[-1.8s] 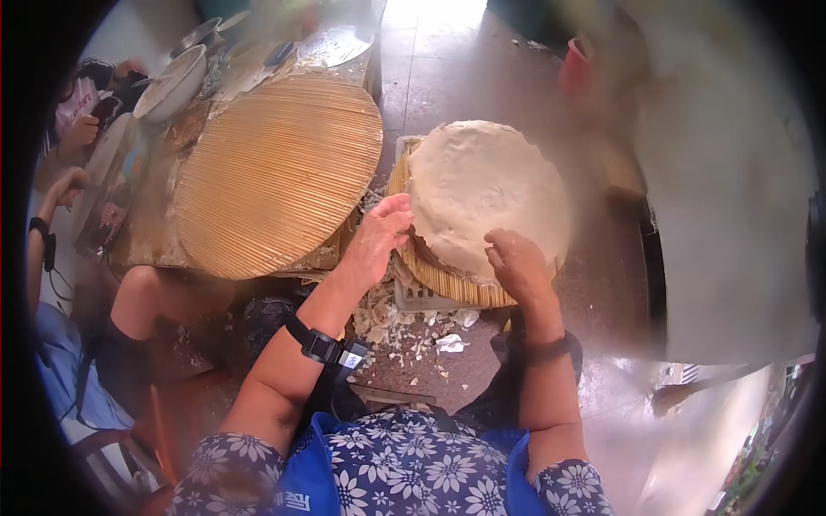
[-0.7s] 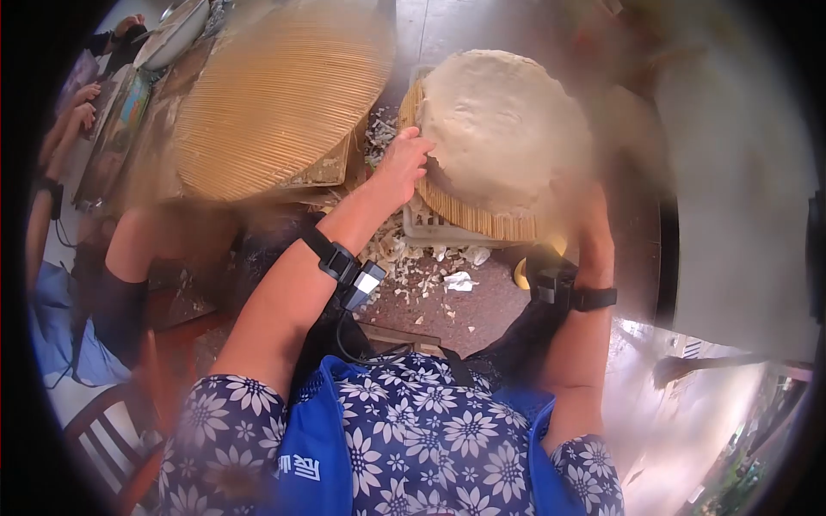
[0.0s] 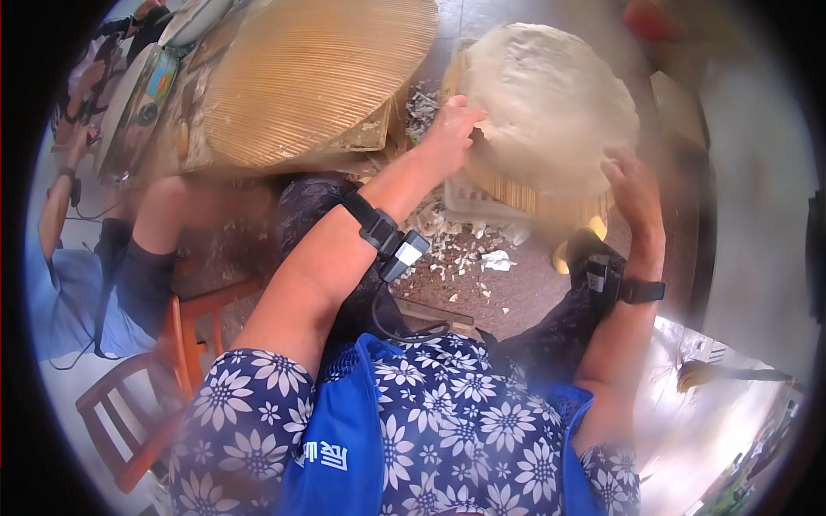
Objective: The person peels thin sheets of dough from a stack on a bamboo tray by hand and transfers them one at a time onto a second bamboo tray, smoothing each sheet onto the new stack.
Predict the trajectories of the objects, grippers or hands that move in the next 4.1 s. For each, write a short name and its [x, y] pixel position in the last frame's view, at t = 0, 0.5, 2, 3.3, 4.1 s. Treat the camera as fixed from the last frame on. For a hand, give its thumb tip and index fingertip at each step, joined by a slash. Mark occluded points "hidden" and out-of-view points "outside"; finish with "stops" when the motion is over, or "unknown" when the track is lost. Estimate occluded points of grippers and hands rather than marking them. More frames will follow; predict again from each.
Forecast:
left hand: [480, 126]/[469, 100] [473, 100]/[468, 95] [492, 91]/[482, 88] [466, 92]/[456, 88] [466, 94]/[453, 87]
right hand: [609, 163]/[610, 151] [609, 163]/[611, 151] [636, 143]/[632, 133] [639, 158]/[635, 150] [628, 161]/[623, 160]

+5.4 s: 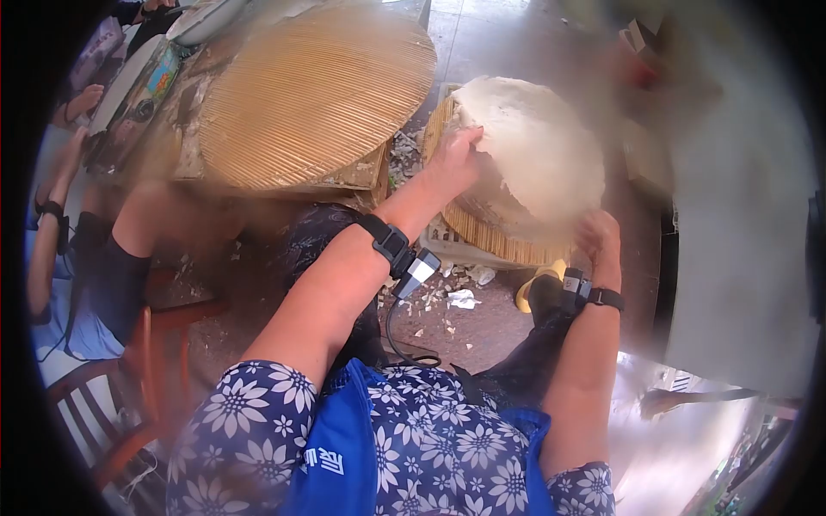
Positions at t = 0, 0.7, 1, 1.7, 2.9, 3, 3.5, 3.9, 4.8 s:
thin round dough sheet: [532, 152] [534, 152] [533, 155] [550, 135] [324, 81] stops
thin round dough sheet: hidden hidden hidden hidden [496, 136] [496, 136] [496, 136] [496, 136] [530, 148]
left hand: [479, 132]/[485, 127] [482, 145]/[486, 136] [485, 142]/[490, 137] [484, 125]/[481, 106] [225, 112]/[211, 109] [225, 117]/[206, 112] [228, 106]/[215, 90] [313, 94]/[319, 74] [463, 165]/[462, 146]
right hand: [593, 204]/[587, 210] [616, 191]/[597, 187] [629, 189]/[610, 181] [623, 181]/[626, 168] [389, 75]/[389, 55] [390, 74]/[388, 53] [420, 67]/[421, 49] [502, 123]/[503, 116] [586, 208]/[583, 205]

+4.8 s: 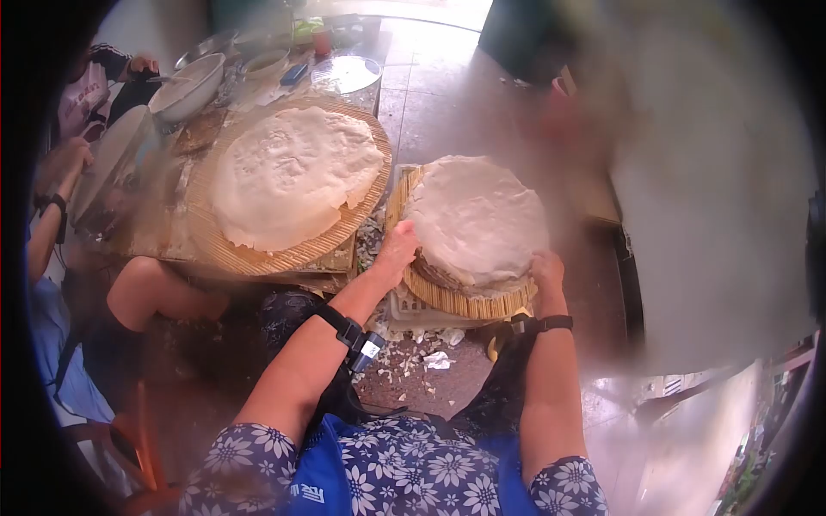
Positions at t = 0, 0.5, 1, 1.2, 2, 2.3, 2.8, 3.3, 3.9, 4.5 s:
thin round dough sheet: [475, 219] [477, 220] [480, 220] [480, 220] [489, 215] [488, 213] [484, 209] [483, 219] [468, 165] [276, 165]
left hand: [421, 243]/[419, 225] [408, 233]/[401, 219] [407, 226]/[393, 214] [407, 223]/[394, 211] [434, 211]/[432, 208] [429, 210]/[431, 205] [426, 196]/[430, 190] [427, 214]/[422, 204] [388, 161]/[388, 145] [214, 191]/[209, 179]
right hand: [535, 259]/[532, 256] [542, 261]/[540, 259] [540, 261]/[539, 259] [539, 261]/[538, 259] [554, 252]/[547, 255] [548, 245]/[542, 252] [533, 243]/[530, 250] [543, 233]/[542, 228] [563, 145]/[559, 139] [359, 137]/[354, 131]

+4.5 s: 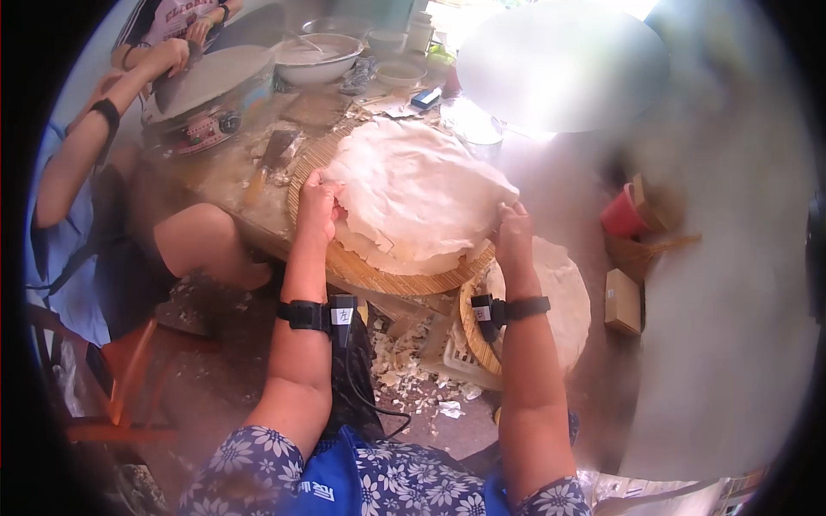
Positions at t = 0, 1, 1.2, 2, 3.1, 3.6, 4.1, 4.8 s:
left hand: [343, 184]/[337, 168] [333, 198]/[319, 168] [333, 199]/[319, 169] [334, 194]/[325, 167] [505, 310]/[508, 289] [492, 299]/[502, 287] [519, 289]/[513, 279] [532, 296]/[528, 269]
right hand: [501, 204]/[495, 195] [495, 202]/[494, 200] [496, 215]/[495, 211] [515, 230]/[518, 225] [580, 353]/[577, 351] [582, 347]/[579, 344] [583, 347]/[579, 346] [594, 340]/[593, 336]

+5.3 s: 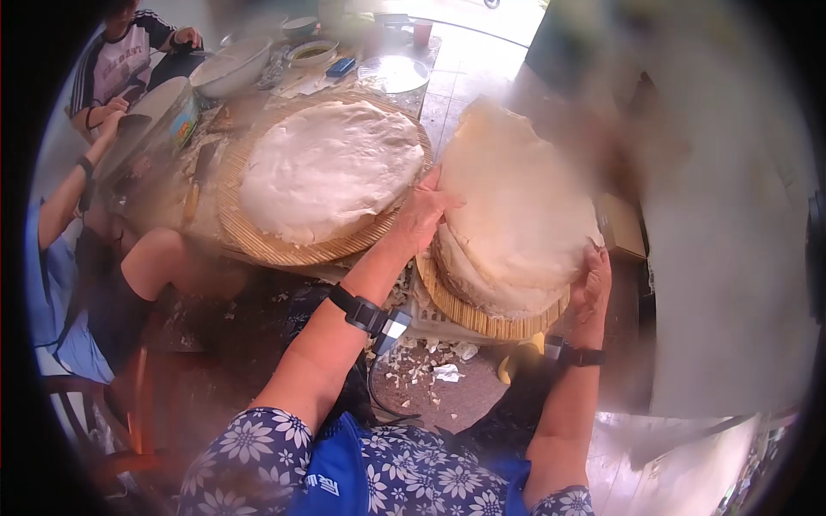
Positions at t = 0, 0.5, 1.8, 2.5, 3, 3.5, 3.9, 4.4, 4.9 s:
thin round dough sheet: [518, 200] [364, 124] [337, 163] [337, 163] [333, 165] stops
thin round dough sheet: [501, 294] [501, 294] [501, 294] [501, 294] [501, 294] [501, 294] [501, 294] [520, 249] [517, 247]
left hand: [464, 198]/[464, 159] [263, 158]/[260, 120] [252, 189]/[237, 171] [246, 195]/[231, 171] [292, 168]/[292, 149] [413, 232]/[427, 216] [441, 244]/[445, 227] [447, 244]/[444, 233] [441, 242]/[439, 231]
right hand: [586, 248]/[591, 235] [454, 132]/[457, 108] [411, 172]/[429, 153] [398, 188]/[394, 168] [375, 228]/[361, 210] [547, 267]/[547, 257] [568, 281]/[565, 273] [566, 298]/[563, 290] [566, 294]/[561, 289]

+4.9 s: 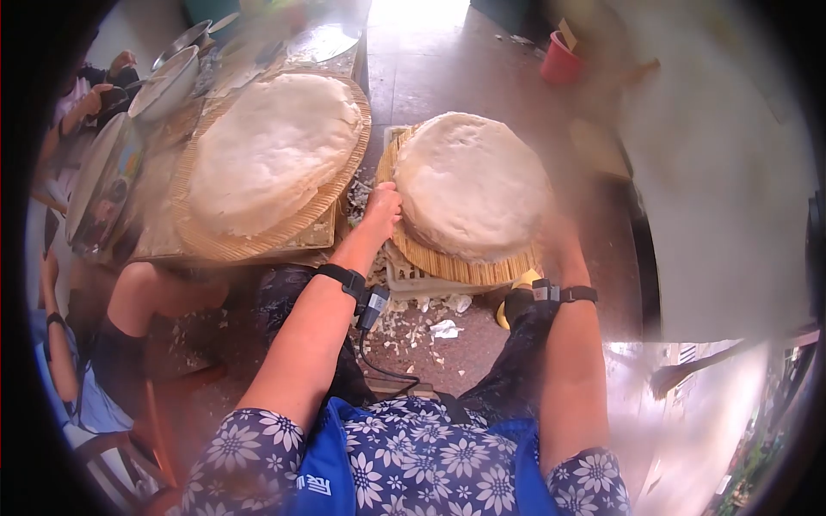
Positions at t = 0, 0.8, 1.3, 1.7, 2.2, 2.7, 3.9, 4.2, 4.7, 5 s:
thin round dough sheet: [472, 183] [472, 183] [477, 181] [480, 177] [469, 139] [255, 104] [241, 152] stops
left hand: [399, 197]/[397, 186] [395, 187]/[397, 177] [421, 175]/[420, 169] [426, 182]/[416, 168] [400, 155]/[393, 122] [191, 153]/[189, 134] [190, 198]/[179, 183] [192, 197]/[183, 182] [206, 175]/[193, 160] [226, 159]/[217, 142]
right hand: [546, 226]/[541, 222] [542, 223]/[537, 221] [544, 224]/[540, 223] [552, 205]/[548, 200] [548, 186]/[552, 172] [374, 94]/[372, 78] [321, 129]/[323, 126] [327, 128]/[333, 121] [342, 137]/[344, 128] [319, 181]/[304, 172]

